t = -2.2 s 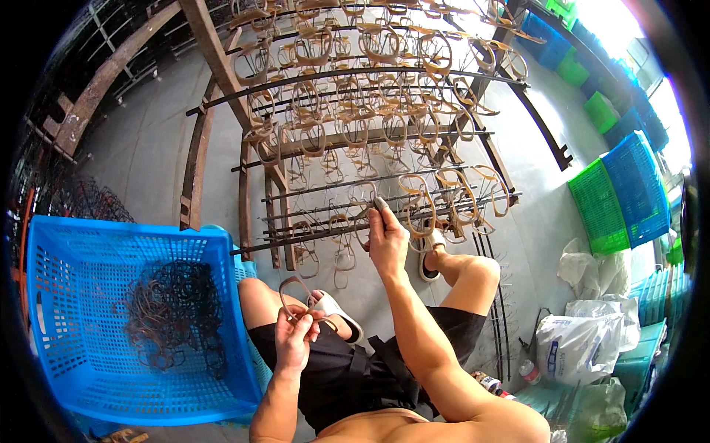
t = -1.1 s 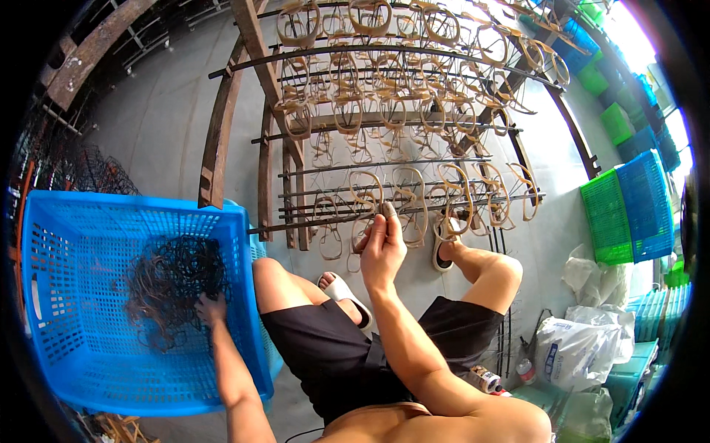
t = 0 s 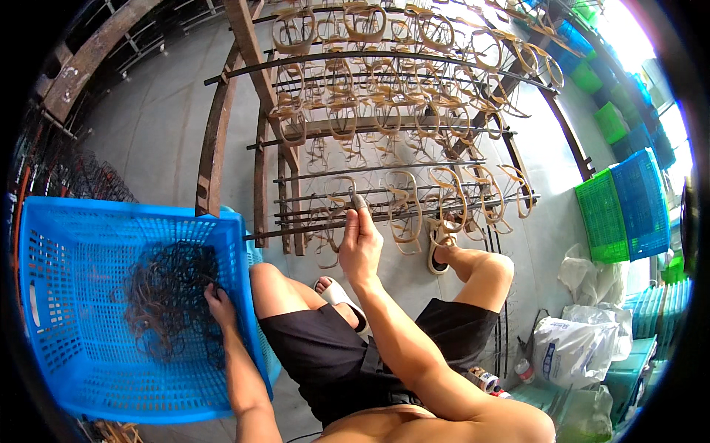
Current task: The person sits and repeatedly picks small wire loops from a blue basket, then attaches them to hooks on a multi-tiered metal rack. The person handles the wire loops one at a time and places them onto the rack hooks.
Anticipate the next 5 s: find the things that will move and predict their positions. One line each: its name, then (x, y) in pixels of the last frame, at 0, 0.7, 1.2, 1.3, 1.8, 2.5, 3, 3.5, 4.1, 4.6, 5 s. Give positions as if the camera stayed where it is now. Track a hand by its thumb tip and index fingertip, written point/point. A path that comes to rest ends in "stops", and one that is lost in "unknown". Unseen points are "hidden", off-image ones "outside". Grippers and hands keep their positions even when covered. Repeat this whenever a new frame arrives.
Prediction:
tan eyeglass frame: (347, 213) (363, 209) (369, 215) stops
tan eyeglass frame: hidden (222, 281) (307, 249) (316, 225) (323, 216) (325, 217) (329, 215) (316, 217) stops
tan eyeglass frame: hidden hidden (242, 268) (221, 255) (260, 218) (263, 221) (262, 219) (261, 220) hidden hidden hidden
black hook rod loaded with frames: (394, 216) (394, 216) (394, 216) (394, 216) (394, 216) (394, 216) (394, 216) (394, 216) (394, 216) (396, 213) (458, 208)
left hand: (219, 288)/(211, 285) (211, 299)/(217, 297) (278, 293)/(277, 274) (272, 269)/(267, 252) (288, 228)/(285, 224) (290, 234)/(289, 233) (290, 230)/(289, 229) (285, 230)/(287, 233) (184, 302)/(175, 297) (267, 240)/(263, 226) (191, 274)/(175, 264)
right hand: (352, 212)/(356, 199) (355, 238)/(369, 218) (308, 280)/(315, 252) (317, 250)/(330, 225) (320, 221)/(323, 209) (315, 227)/(313, 221) (315, 224)/(319, 210) (307, 229)/(311, 211) (360, 305)/(353, 279) (514, 208)/(520, 190) (606, 214)/(615, 205)

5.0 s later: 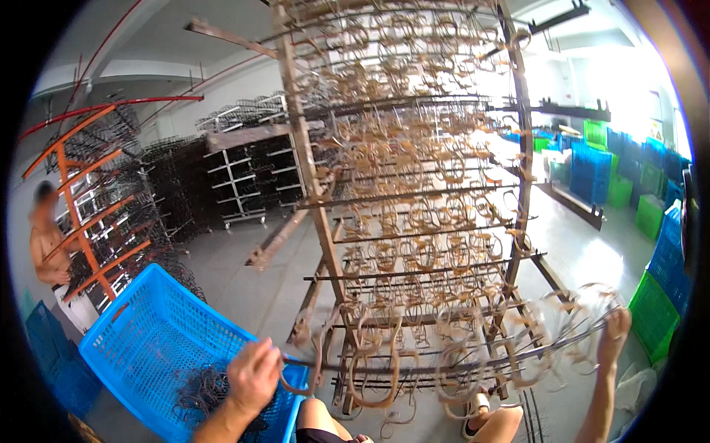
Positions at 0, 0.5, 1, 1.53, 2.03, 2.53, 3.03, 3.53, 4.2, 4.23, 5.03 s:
black hook rod loaded with frames: (455, 369) (450, 19) outside outside (370, 48) (370, 48) hidden hidden hidden hidden hidden
black metal rod with wire hooks: hidden hidden hidden hidden hidden hidden outside outside outside outside (513, 424)
left hand: (277, 360)/(274, 350) (210, 14)/(200, 6) outside (285, 113)/(283, 115) (372, 346)/(368, 342) (386, 441)/(384, 438) outside outside outside outside (447, 378)/(452, 387)
right hand: (608, 323)/(611, 310) (649, 160)/(653, 146) unknown

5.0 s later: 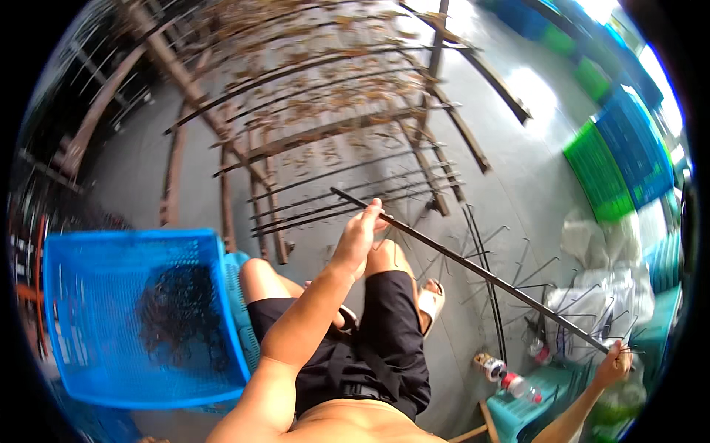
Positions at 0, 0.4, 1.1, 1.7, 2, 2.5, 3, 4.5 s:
black metal rod with wire hooks: (472, 267) (372, 213) (357, 218) (366, 217) (365, 207) stops
tan eyeglass frame: hidden hidden hidden hidden (174, 289) (202, 290) (265, 271) (466, 158)
tan eyeglass frame: hidden hidden hidden hidden (189, 296) (179, 289) (231, 285) (342, 296)
left hand: (371, 204)/(382, 214) (253, 223)/(259, 225) (199, 327)/(195, 333) (213, 322)/(207, 316) (181, 297)/(183, 300) (195, 281)/(200, 281) (224, 288)/(251, 268) (341, 315)/(334, 311)
right hand: (619, 341)/(615, 351) (508, 190)/(512, 191) (461, 171)/(462, 164) (475, 169)/(481, 160) (450, 214)/(466, 208) (217, 317)/(197, 287) (270, 279)/(270, 266) (486, 165)/(479, 162)

